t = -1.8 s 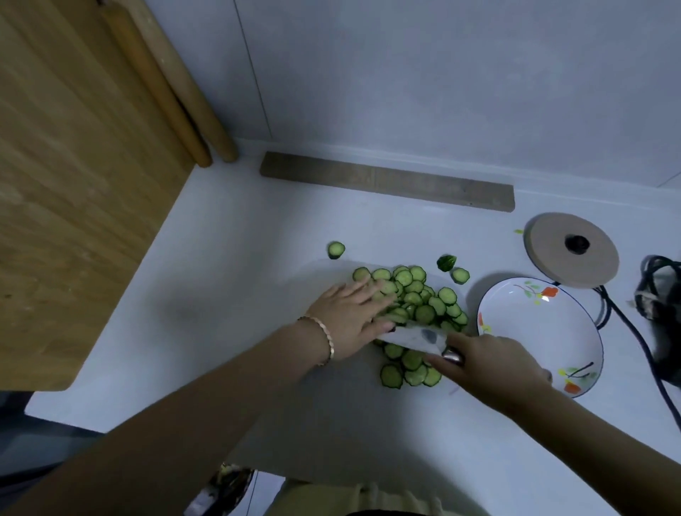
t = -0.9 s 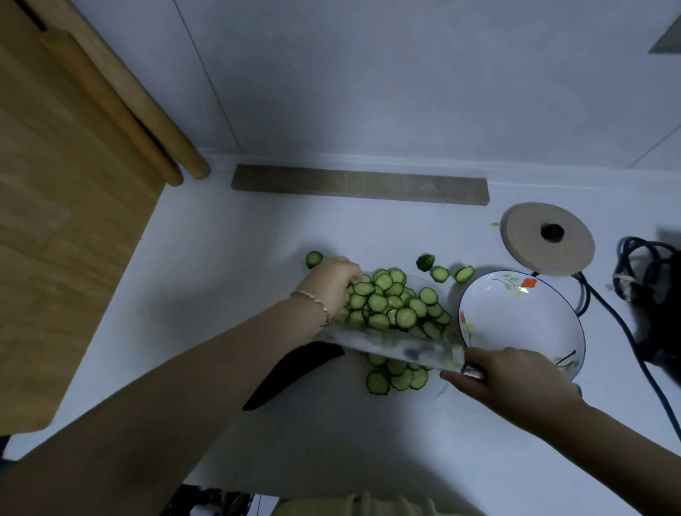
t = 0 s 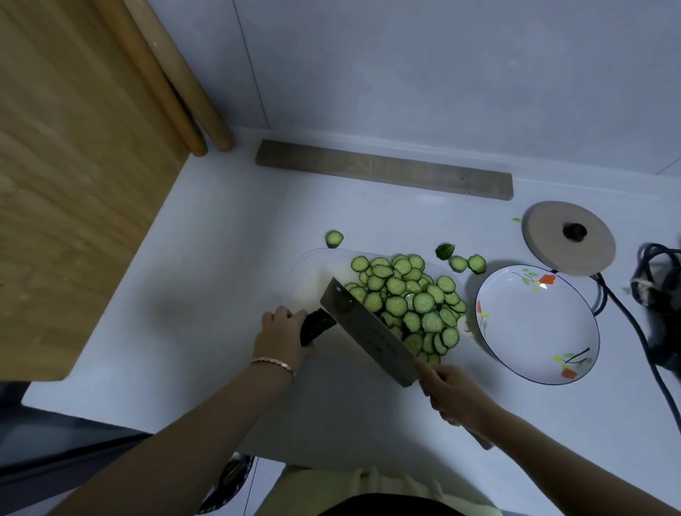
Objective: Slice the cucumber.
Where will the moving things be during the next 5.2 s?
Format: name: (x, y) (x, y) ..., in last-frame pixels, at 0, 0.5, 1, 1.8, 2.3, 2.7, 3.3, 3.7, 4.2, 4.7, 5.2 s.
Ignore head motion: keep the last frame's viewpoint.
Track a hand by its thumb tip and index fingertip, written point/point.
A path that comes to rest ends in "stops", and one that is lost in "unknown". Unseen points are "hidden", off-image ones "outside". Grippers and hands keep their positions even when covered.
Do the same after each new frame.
steel cleaver: (378, 339) (385, 302) (361, 315) (367, 307) (353, 315) (359, 312) (346, 313) (367, 309) (350, 314) (367, 312) (356, 316)
left hand: (308, 337)/(307, 314) (323, 338)/(324, 329) (328, 342)/(326, 334) (330, 341)/(324, 334) (330, 337)/(323, 329) (330, 340)/(324, 334) (331, 342)/(322, 334) (333, 342)/(327, 332) (332, 338)/(327, 326) (333, 338)/(334, 327) (336, 339)/(337, 323)
right hand: (412, 357)/(429, 392) (412, 323)/(428, 363) (385, 329)/(410, 368) (395, 327)/(414, 363) (376, 332)/(398, 371) (382, 332)/(404, 368) (370, 337)/(390, 378) (395, 330)/(414, 367) (374, 338)/(392, 378) (395, 333)/(413, 372) (378, 336)/(398, 375)

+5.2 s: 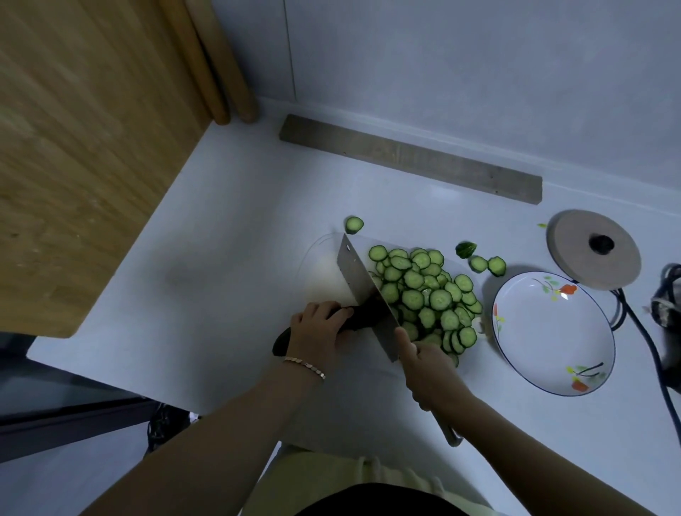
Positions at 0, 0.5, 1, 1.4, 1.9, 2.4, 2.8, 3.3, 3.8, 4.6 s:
steel cleaver: (373, 305) (386, 300) (377, 302) (377, 304) (379, 311) (373, 304) (373, 305) (385, 305) (377, 304) (378, 303)
left hand: (349, 326)/(351, 310) (346, 329)/(341, 320) (346, 328)/(342, 319) (346, 334)/(341, 319) (345, 330)/(343, 320) (344, 329)/(342, 319) (339, 333)/(338, 319) (343, 327)/(345, 315) (345, 329)/(345, 316) (342, 331)/(347, 321)
right hand: (394, 328)/(411, 370) (412, 322)/(429, 359) (402, 327)/(425, 370) (399, 331)/(405, 371) (405, 333)/(421, 377) (397, 329)/(421, 370) (395, 327)/(400, 370) (411, 325)/(434, 367) (401, 329)/(423, 369) (405, 326)/(424, 369)

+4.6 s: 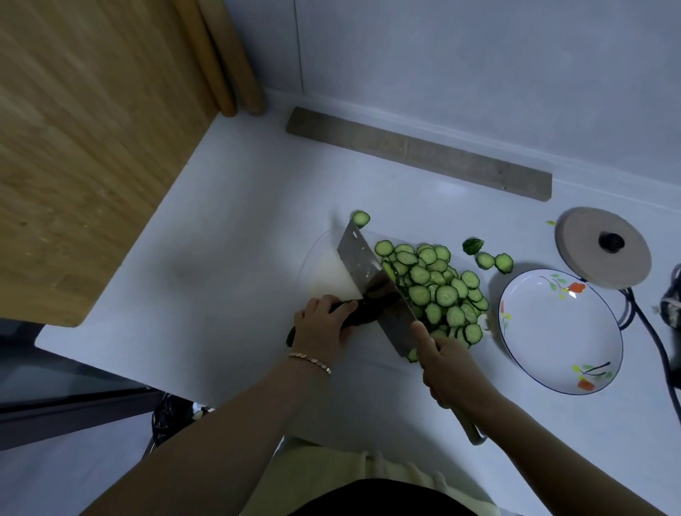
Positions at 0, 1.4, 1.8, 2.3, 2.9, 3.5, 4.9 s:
steel cleaver: (384, 298) (374, 303) (396, 291) (382, 297) (391, 292) (370, 297) (397, 295)
left hand: (347, 326)/(353, 315) (343, 328)/(347, 318) (346, 333)/(349, 312) (348, 333)/(350, 315) (349, 324)/(349, 315) (353, 325)/(350, 320) (348, 316)/(342, 301)
right hand: (411, 321)/(430, 364) (397, 329)/(404, 373) (422, 320)/(434, 358) (406, 322)/(425, 361) (417, 319)/(430, 361) (390, 322)/(406, 364) (423, 320)/(430, 361)

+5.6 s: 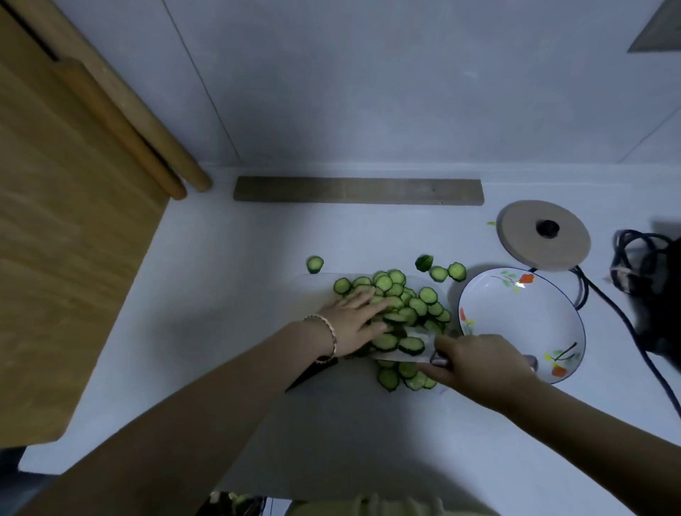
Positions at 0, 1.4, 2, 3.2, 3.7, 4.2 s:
steel cleaver: (410, 345) (456, 314) (518, 211) (381, 309) (342, 334) (333, 323)
dark green cucumber: (311, 372) (311, 372) hidden (304, 362) stops
left hand: (384, 322)/(389, 294) (369, 260)/(366, 244) (453, 276)/(464, 254) (317, 364)/(311, 361) (312, 375)/(314, 353) (320, 364)/(322, 353)
right hand: (412, 360)/(438, 355) (501, 325)/(540, 341) (543, 243)/(559, 279) (405, 356)/(422, 391) (368, 353)/(378, 391) (359, 345)/(381, 380)

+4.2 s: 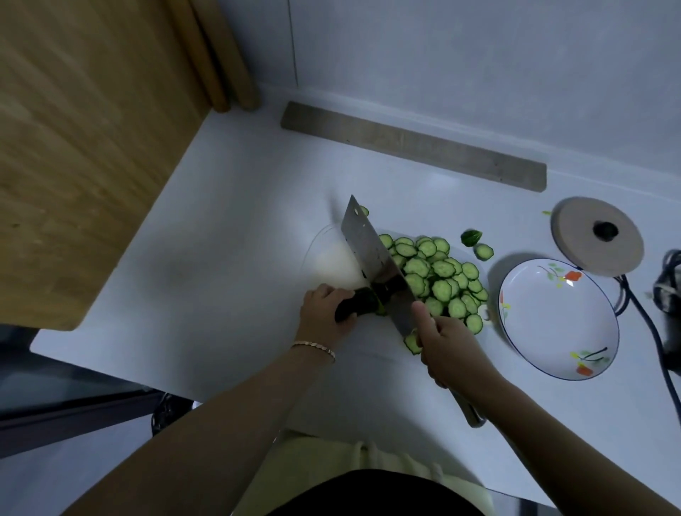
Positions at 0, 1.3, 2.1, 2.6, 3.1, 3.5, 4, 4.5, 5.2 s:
steel cleaver: (385, 275) (381, 275) (385, 272) (366, 286) (382, 277) (370, 286) (376, 273) (362, 281) (373, 278)
right hand: (410, 302)/(424, 341) (405, 303)/(420, 341) (411, 304)/(426, 342) (390, 314)/(407, 353) (409, 308)/(425, 346) (393, 313)/(409, 349) (406, 306)/(423, 344) (386, 309)/(400, 346) (399, 308)/(416, 347)

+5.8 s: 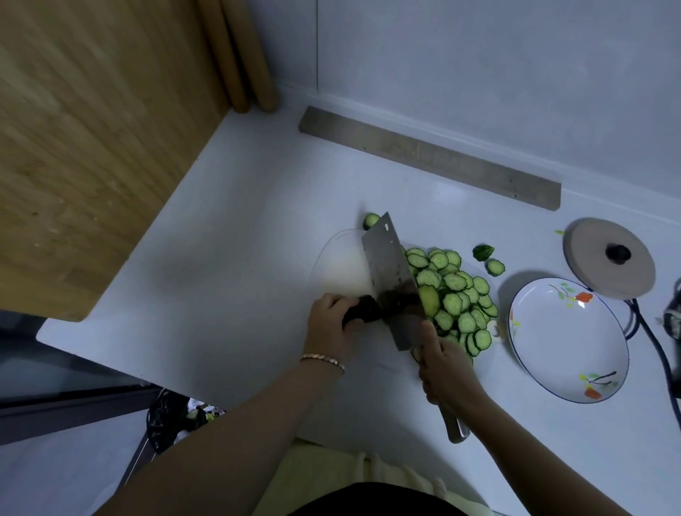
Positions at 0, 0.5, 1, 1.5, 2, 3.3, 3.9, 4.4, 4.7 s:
steel cleaver: (396, 290) (381, 290) (401, 293) (419, 244) (471, 307) (446, 294) (389, 305) (393, 294) (393, 294)
left hand: (355, 320)/(354, 304) (356, 317)/(354, 307) (356, 318)/(353, 300) (472, 307)/(474, 294) (454, 304)/(462, 264) (362, 277)/(357, 256) (344, 321)/(350, 307) (353, 318)/(356, 298) (353, 317)/(357, 297)
right hand: (420, 322)/(426, 360) (406, 321)/(420, 360) (428, 319)/(430, 359) (467, 307)/(482, 347) (491, 325)/(512, 334) (474, 327)/(492, 367) (412, 329)/(421, 368) (418, 322)/(436, 359) (417, 324)/(438, 364)

